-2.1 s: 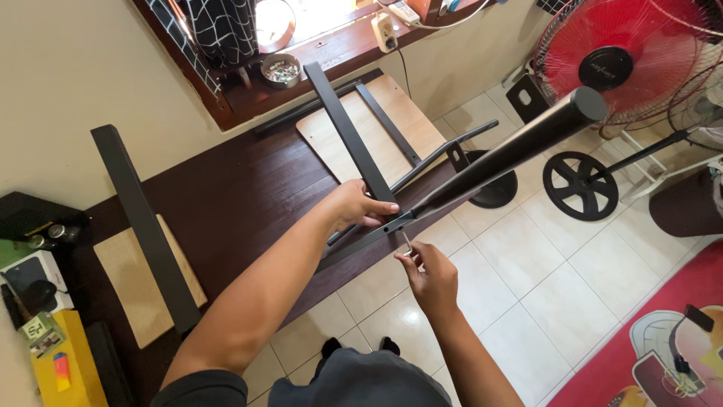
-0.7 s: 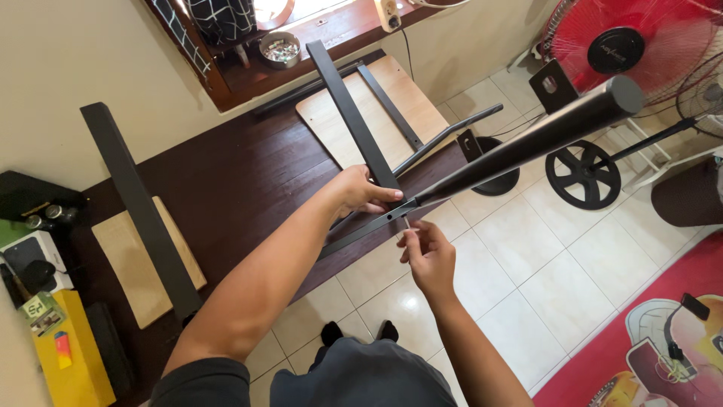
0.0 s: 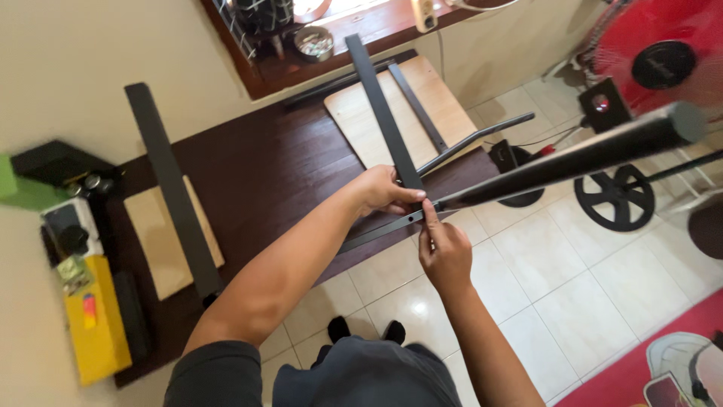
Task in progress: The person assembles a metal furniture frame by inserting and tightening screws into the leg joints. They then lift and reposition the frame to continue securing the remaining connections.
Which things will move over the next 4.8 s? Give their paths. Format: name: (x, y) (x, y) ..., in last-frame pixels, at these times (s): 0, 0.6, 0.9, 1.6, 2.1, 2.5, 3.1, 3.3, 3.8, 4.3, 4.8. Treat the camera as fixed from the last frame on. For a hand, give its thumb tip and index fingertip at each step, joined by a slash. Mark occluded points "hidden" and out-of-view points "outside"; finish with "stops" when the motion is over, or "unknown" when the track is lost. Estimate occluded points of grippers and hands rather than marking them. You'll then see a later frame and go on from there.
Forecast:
black metal chair frame: (399, 223) (401, 205) (406, 201) (406, 204) (405, 205) (406, 205) (408, 214) stops
left hand: (422, 195)/(418, 193) (426, 177)/(413, 181) (429, 175)/(415, 180) (432, 178)/(422, 181) (430, 178)/(422, 181) (431, 177)/(420, 171) (432, 186)/(428, 179) stops
right hand: (425, 227)/(425, 199) (432, 216)/(432, 190) (434, 212)/(435, 189) (436, 215)/(437, 193) (435, 216)/(435, 194) (438, 212)/(438, 193) (435, 213)/(437, 194) (438, 214)/(440, 195) (448, 224)/(457, 214) (442, 228)/(439, 230) (433, 234)/(442, 228)

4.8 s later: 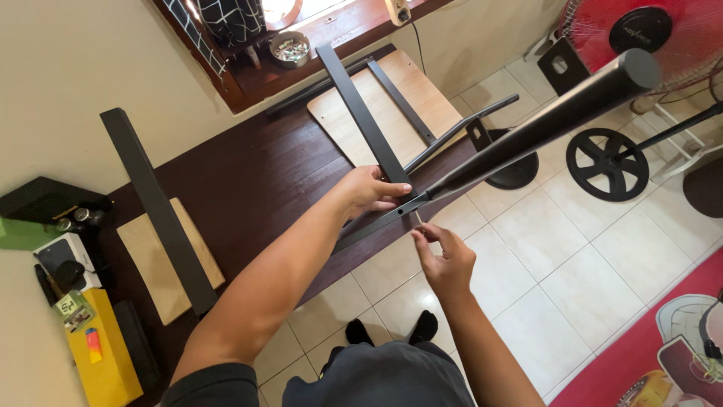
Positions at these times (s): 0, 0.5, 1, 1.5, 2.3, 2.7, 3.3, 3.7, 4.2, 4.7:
right hand: (416, 234)/(425, 227) (433, 222)/(431, 226) (428, 222)/(426, 238) (426, 229)/(424, 234) (430, 224)/(424, 238) (413, 232)/(421, 226) (432, 221)/(417, 239) (412, 237)/(420, 246) (425, 221)/(416, 249) (428, 215)/(424, 222)

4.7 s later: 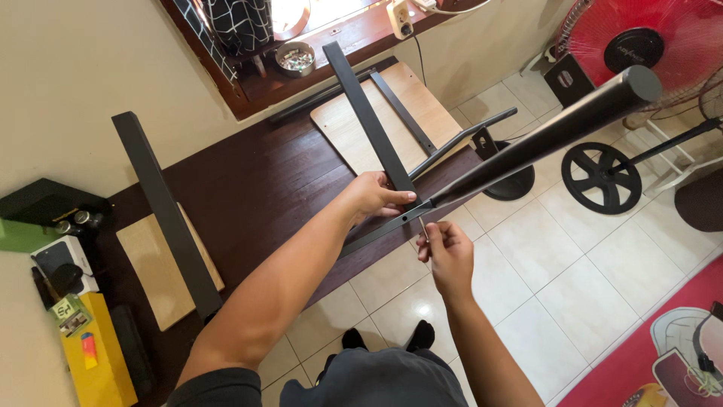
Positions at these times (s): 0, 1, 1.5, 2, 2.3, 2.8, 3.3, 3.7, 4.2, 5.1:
small silver hex key: (424, 228) (433, 229) (437, 245) (437, 231) (428, 233) (425, 225) stops
left hand: (412, 197)/(406, 190) (414, 199)/(408, 192) (421, 192)/(413, 199) (426, 201)/(414, 211) stops
right hand: (430, 223)/(426, 231) (445, 234)/(440, 229) (449, 229)/(439, 218) (435, 234)/(433, 224) (429, 235)/(430, 231) (427, 229)/(432, 224) (424, 226)/(429, 225) (421, 224)/(428, 227) (420, 223)/(426, 225) (431, 220)/(420, 226)

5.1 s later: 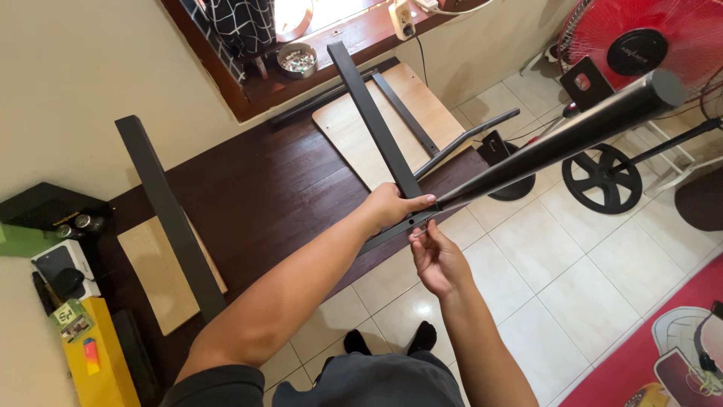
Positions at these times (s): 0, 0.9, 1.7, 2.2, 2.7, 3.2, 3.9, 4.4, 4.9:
left hand: (433, 200)/(421, 209) (428, 185)/(419, 206) (430, 203)/(416, 209) stops
right hand: (435, 221)/(425, 227) (434, 230)/(429, 231) (430, 229)/(436, 221) (429, 228)/(433, 222) (439, 231)/(431, 222) (434, 229)/(441, 221) (430, 220)/(443, 219) (429, 224)/(433, 225) (433, 227)/(426, 240)

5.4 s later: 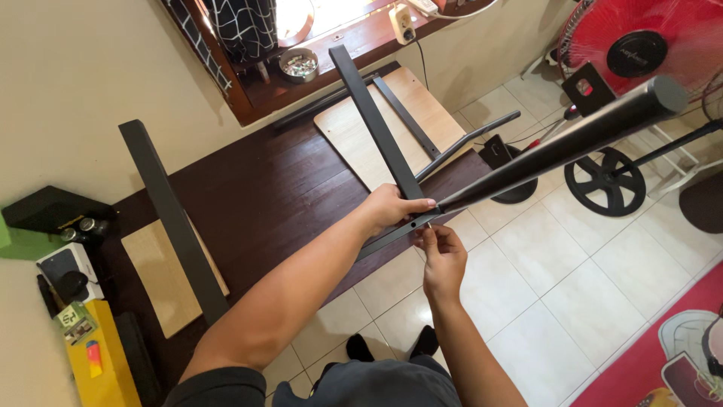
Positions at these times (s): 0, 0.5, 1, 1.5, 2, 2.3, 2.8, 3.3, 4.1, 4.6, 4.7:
black metal chair frame: (403, 228) (402, 229) (403, 229) (404, 229) (404, 232) (404, 231) (403, 230) (404, 226) (405, 226) (412, 256) (408, 265)
left hand: (434, 205)/(421, 212) (432, 205)/(420, 212) (433, 205)/(421, 211) (434, 205)/(421, 212) (435, 205)/(423, 213) (435, 205)/(422, 213) (433, 204)/(422, 212) (434, 199)/(425, 206) (437, 201)/(421, 208) (418, 161)/(412, 186) (403, 165)/(399, 174)
right hand: (429, 231)/(424, 231) (428, 232)/(429, 231) (430, 228)/(436, 224) (428, 231)/(432, 229) (429, 225)/(438, 223) (428, 222)/(440, 227) (427, 222)/(441, 227) (429, 221)/(443, 226) (490, 218)/(483, 218) (465, 210)/(483, 212) (469, 209)/(482, 215)

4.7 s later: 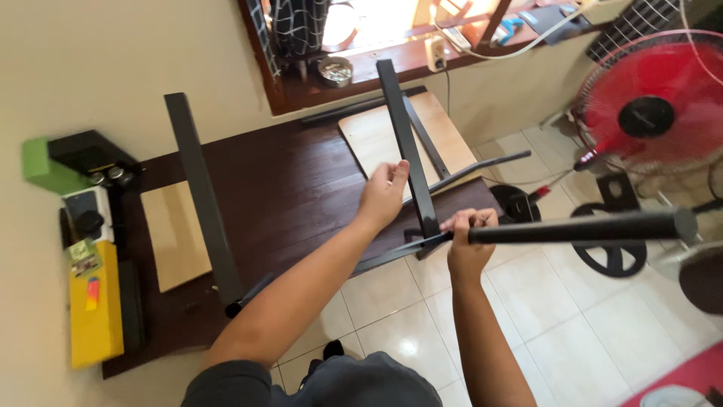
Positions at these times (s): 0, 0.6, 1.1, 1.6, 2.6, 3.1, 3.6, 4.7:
black metal chair frame: (395, 253) (381, 293) (462, 303) (501, 258) (366, 235) (344, 242) (288, 199) (275, 196)
left hand: (407, 161)/(402, 172) (214, 226)/(241, 227) (325, 285)/(343, 292) (562, 355)/(553, 307) (483, 262)/(468, 229) (209, 247)/(214, 258) (198, 203)/(201, 217) (163, 196)/(179, 213)
right hand: (459, 210)/(471, 218) (483, 235)/(496, 247) (563, 206)/(553, 203) (531, 330)/(534, 309) (461, 216)/(473, 219) (405, 191)/(413, 196) (358, 166)/(369, 165) (348, 173)/(353, 167)

